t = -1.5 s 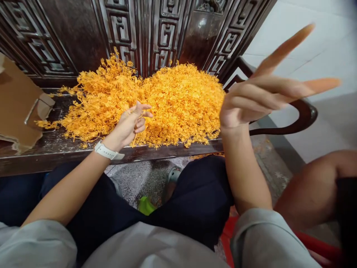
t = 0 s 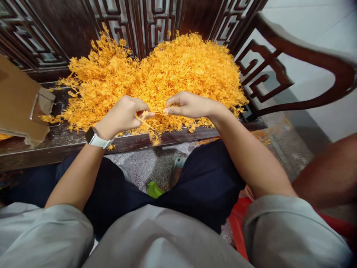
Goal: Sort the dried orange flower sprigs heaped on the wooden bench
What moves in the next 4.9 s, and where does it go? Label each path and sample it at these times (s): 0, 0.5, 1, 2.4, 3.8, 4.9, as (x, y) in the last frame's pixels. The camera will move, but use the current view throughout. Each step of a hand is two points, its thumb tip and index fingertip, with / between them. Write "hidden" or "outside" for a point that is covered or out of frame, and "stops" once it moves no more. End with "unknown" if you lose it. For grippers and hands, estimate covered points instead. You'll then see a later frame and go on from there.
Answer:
orange flower sprig: (155, 116) (121, 111) (128, 96) (155, 114) (116, 154) (102, 124)
left hand: (152, 118)/(147, 120) (135, 103)/(124, 112) (144, 91)/(137, 102) (159, 103)/(159, 102) (126, 112)/(125, 122) (97, 101)/(102, 109)
right hand: (163, 116)/(176, 115) (205, 48)/(201, 77) (228, 31)/(188, 54) (219, 40)/(202, 60) (155, 73)/(164, 82) (196, 169)/(197, 155)

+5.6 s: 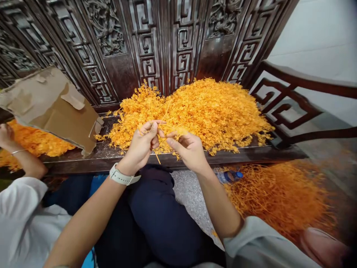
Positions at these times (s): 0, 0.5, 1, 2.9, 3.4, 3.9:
orange flower sprig: (161, 138) (146, 138) (118, 126) (112, 121) (137, 118) (141, 131)
left hand: (161, 121)/(163, 124) (143, 122)/(140, 124) (120, 115)/(118, 118) (117, 119)/(114, 119) (138, 118)/(136, 121) (147, 117)/(150, 125)
right hand: (168, 138)/(170, 136) (161, 173)/(157, 182) (256, 125)/(236, 114) unknown

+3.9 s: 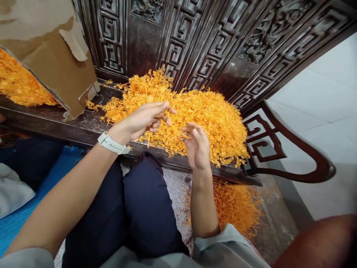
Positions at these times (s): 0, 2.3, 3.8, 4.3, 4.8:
branched orange flower sprig: hidden hidden (173, 28) (206, 74) (261, 65)
left hand: (171, 104)/(171, 114) (170, 127)/(164, 123) (155, 111)/(142, 90) (144, 113)/(145, 107) (132, 118)/(131, 112)
right hand: (192, 130)/(188, 126) (182, 179)/(180, 180) (180, 28)/(178, 34) (204, 62)/(199, 75) (272, 53)/(262, 62)

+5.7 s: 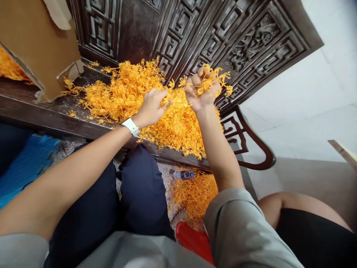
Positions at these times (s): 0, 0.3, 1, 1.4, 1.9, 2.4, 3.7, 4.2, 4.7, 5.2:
branched orange flower sprig: (208, 82) (159, 79) (181, 99) (172, 102) (172, 113) (156, 106) (153, 106) (165, 106) (160, 103) (160, 103)
left hand: (173, 101)/(170, 99) (140, 64)/(140, 71) (173, 111)/(171, 107) (160, 102)/(161, 105) (157, 117)/(157, 122) (144, 110)/(148, 115) (155, 103)/(155, 109) (169, 99)/(163, 101) (167, 98)/(161, 102) (158, 98)/(160, 103)
right hand: (214, 66)/(201, 77) (194, 88)/(189, 92) (188, 87)/(183, 92) (188, 89)/(179, 101) (183, 103)/(186, 112) (199, 109)/(204, 107) unknown

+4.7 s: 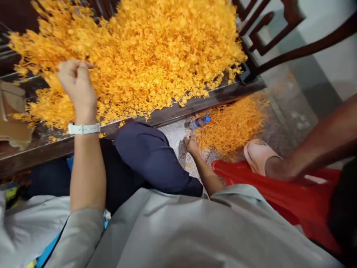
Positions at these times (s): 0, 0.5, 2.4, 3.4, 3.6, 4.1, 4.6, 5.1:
branched orange flower sprig: (92, 73) (92, 73) (97, 60) (92, 68) (100, 67) (104, 68) (59, 59) (77, 74)
left hand: (85, 59)/(95, 70) (82, 68)/(93, 73) (97, 84)/(106, 80) (85, 78)/(93, 71) (91, 82)/(101, 71) (98, 83)/(106, 79) (52, 54)/(71, 58) (75, 62)/(82, 68)
right hand: (186, 140)/(188, 139) (182, 146)/(183, 147) unknown

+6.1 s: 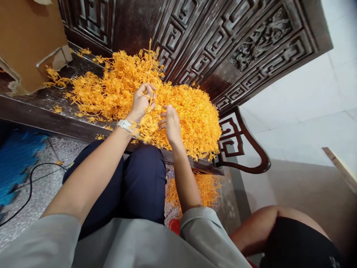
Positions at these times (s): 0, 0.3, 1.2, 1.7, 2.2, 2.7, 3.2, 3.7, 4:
branched orange flower sprig: (150, 103) (150, 110) (158, 105) (165, 112) (149, 102) (154, 118) (151, 106) (171, 94) (156, 91)
left hand: (154, 84)/(155, 90) (152, 95)/(150, 97) (152, 92)/(154, 96) (162, 106)/(161, 109) (148, 95)/(144, 98) (155, 108)/(155, 108) (151, 97)/(150, 100) (167, 98)/(163, 103) (156, 91)/(152, 97)
right hand: (169, 107)/(164, 109) (153, 118)/(155, 125) (173, 121)/(180, 104) (162, 123)/(158, 127) (184, 120)/(193, 109) (159, 133)/(151, 135) (183, 125)/(178, 127) (173, 128)/(169, 132) (184, 167)/(180, 172)

